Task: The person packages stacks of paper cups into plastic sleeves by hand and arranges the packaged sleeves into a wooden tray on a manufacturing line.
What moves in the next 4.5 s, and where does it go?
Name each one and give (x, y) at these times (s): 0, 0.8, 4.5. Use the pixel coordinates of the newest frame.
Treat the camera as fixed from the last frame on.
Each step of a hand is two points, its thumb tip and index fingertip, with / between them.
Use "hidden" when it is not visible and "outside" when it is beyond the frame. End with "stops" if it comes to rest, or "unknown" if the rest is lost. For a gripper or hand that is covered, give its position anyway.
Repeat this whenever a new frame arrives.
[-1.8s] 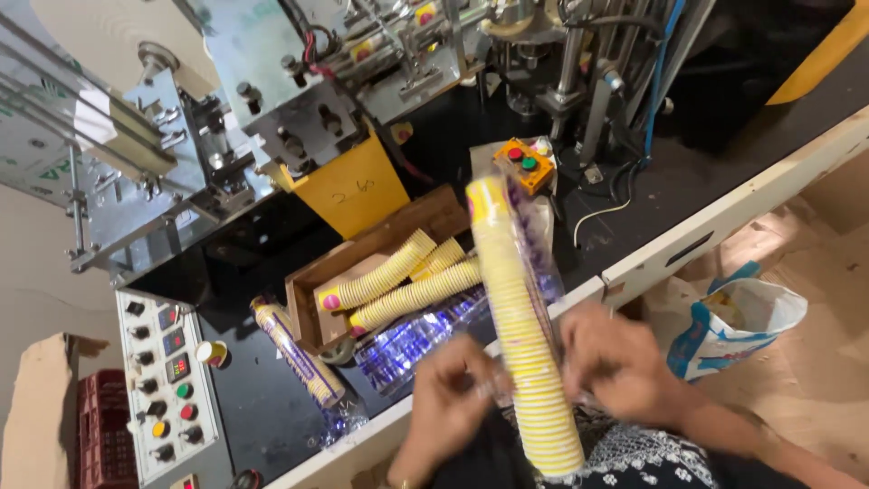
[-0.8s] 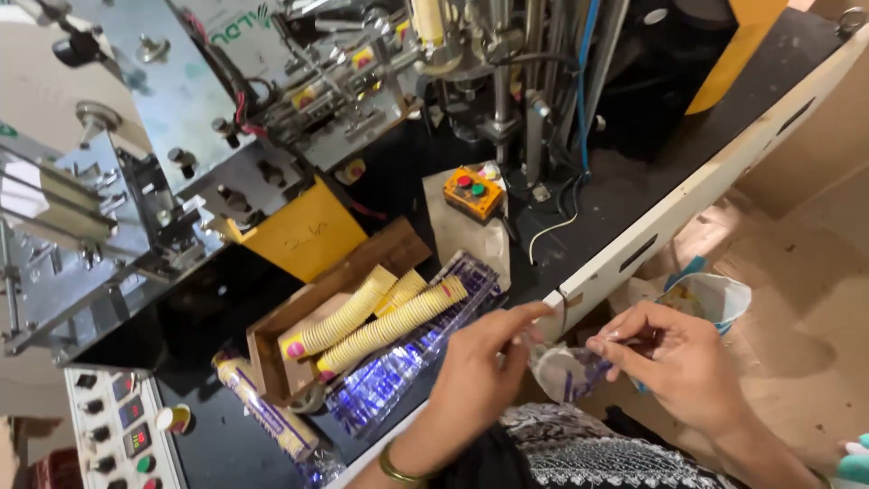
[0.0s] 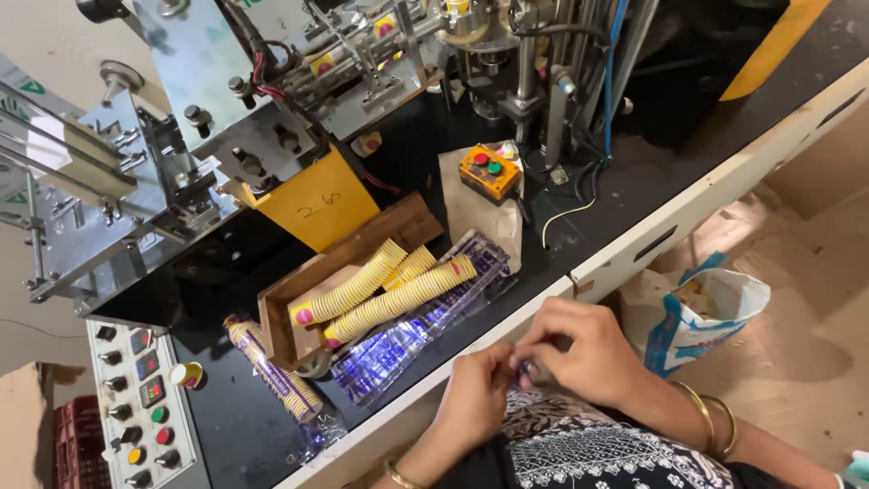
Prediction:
tall yellow paper cup stack: outside outside (563, 173)
left hand: (520, 376)/(526, 368) (508, 391)/(514, 387) (458, 223)/(463, 177)
right hand: (530, 351)/(528, 346) (545, 391)/(547, 377) (536, 195)/(564, 144)

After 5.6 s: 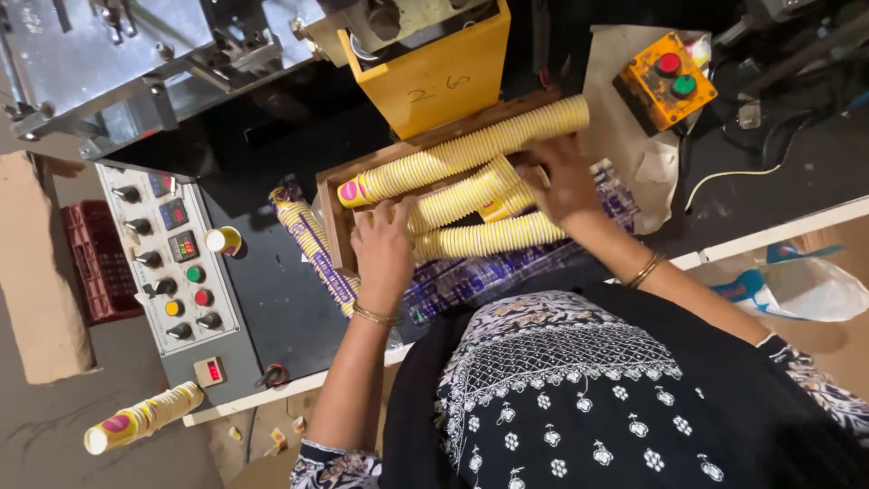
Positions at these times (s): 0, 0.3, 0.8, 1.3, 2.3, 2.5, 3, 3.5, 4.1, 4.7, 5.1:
medium yellow paper cup stack: (459, 197) (492, 217) (514, 236) (520, 244) (531, 260) (529, 263) (537, 277) (493, 209) (436, 228) stops
tall yellow paper cup stack: (464, 151) (464, 151) (464, 151) (456, 149) (431, 172) stops
clear purple-printed plastic sleeve: hidden hidden hidden hidden hidden hidden hidden hidden (510, 275) (502, 339) (443, 292)
left hand: (407, 233)/(411, 195) (417, 261)/(433, 220) (470, 278)/(459, 232) (493, 156)/(486, 130) (453, 268)/(447, 244) (468, 300)/(458, 270) (475, 308)/(473, 271) (440, 249)/(428, 211) (474, 308)/(474, 296) (412, 392)/(410, 371) (261, 322)/(255, 311)
right hand: (518, 169)/(523, 140) (544, 211)/(551, 204) (594, 142)/(618, 104) (522, 148)/(522, 102) (602, 180)/(600, 146) (608, 175)/(610, 151) (603, 251)/(618, 248) (565, 208)/(572, 199) (566, 273)/(564, 269) (625, 281)/(602, 268) (636, 265)/(629, 260)

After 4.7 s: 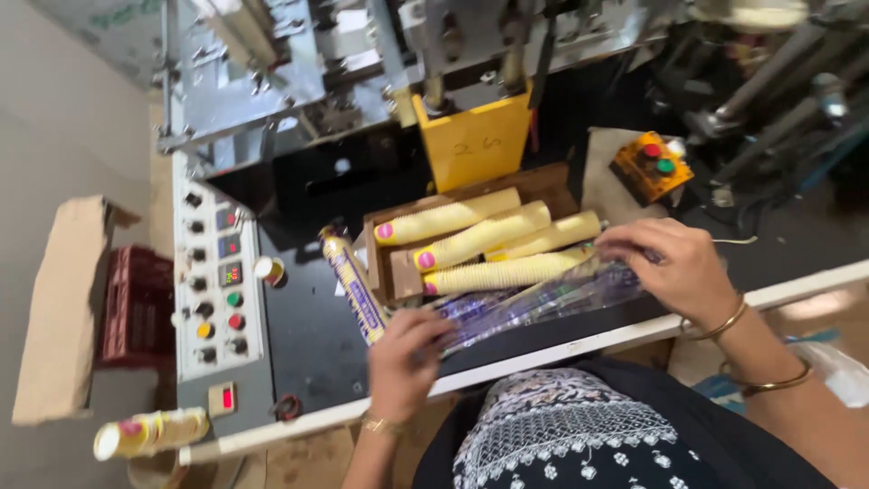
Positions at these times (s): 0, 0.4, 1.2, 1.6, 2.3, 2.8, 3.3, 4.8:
clear purple-printed plastic sleeve: (523, 296) (472, 269) (531, 306) (539, 323) (536, 332) (587, 342) (580, 308) (674, 299)
left hand: (441, 341)/(442, 316) (315, 280)/(312, 270) (431, 273)/(432, 281) (418, 328)/(417, 321) (385, 329)/(381, 327) (595, 337)/(583, 319) (574, 319)/(564, 315) (537, 318)/(537, 307)
right hand: (629, 253)/(609, 240) (641, 261)/(634, 258) (649, 315)/(641, 316) (670, 333)/(657, 326) (683, 341)/(686, 346) (619, 316)/(630, 330) (593, 307)/(592, 287) (685, 257)/(672, 252)

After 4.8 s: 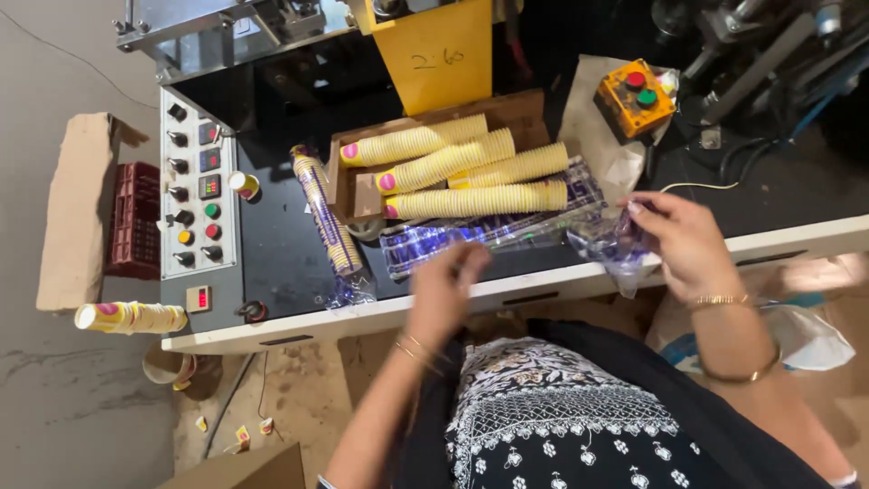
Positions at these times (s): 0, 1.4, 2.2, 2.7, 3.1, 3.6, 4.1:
tall yellow paper cup stack: (414, 141) (351, 111) (501, 193) (561, 191) (573, 178) (592, 164) (530, 223)
clear purple-printed plastic sleeve: (618, 244) (460, 200) (594, 155) (644, 116) outside outside (532, 222)
left hand: (480, 260)/(481, 250) (282, 129)/(270, 90) (516, 76)/(539, 50) (592, 78)/(600, 38) (581, 72)/(584, 41) (568, 101)/(560, 109) (487, 284)/(478, 292)
right hand: (631, 203)/(620, 198) (474, 171)/(446, 180) (580, 65)/(605, 60) (631, 13)/(651, 14) (671, 47)/(669, 32) (635, 124)/(661, 129) (622, 324)/(644, 318)

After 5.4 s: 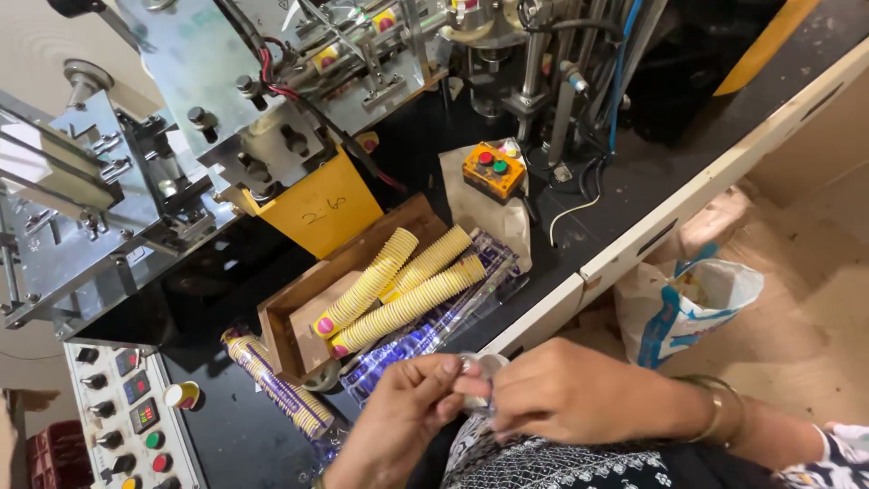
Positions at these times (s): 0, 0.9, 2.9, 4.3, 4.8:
tall yellow paper cup stack: (478, 380) (490, 353) outside hidden hidden
clear purple-printed plastic sleeve: (478, 380) (490, 353) outside hidden hidden
left hand: (452, 358)/(475, 379) (474, 357)/(481, 341) outside outside outside
right hand: (509, 437)/(513, 422) (493, 360)/(504, 343) (554, 335)/(532, 337) unknown

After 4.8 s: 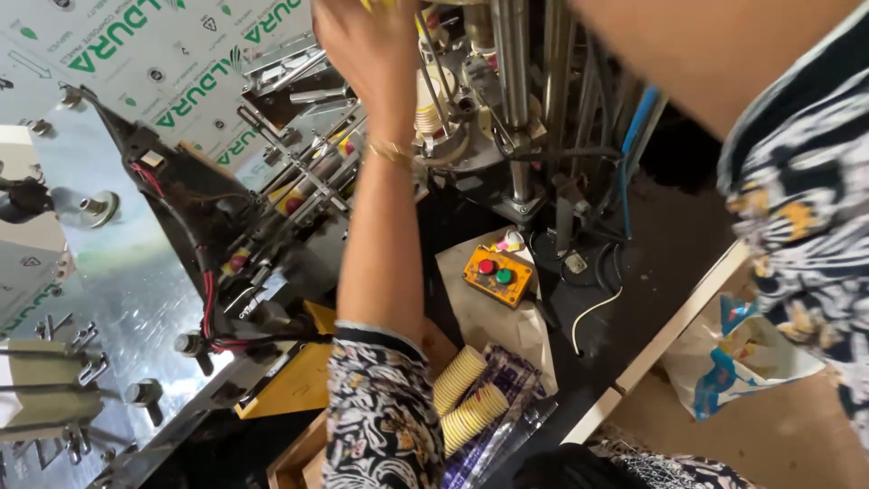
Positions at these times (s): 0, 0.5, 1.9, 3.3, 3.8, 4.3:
medium yellow paper cup stack: (458, 378) (458, 378) (374, 405) (356, 434) (358, 431) (349, 433)
yellow paper cup stack: (391, 7) (451, 100) (318, 415) (344, 398) (349, 392) (343, 397)
left hand: outside (423, 144)/(347, 99) (334, 472)/(321, 438) (383, 429)/(358, 399) (375, 399)/(357, 384) (395, 364)/(373, 342)

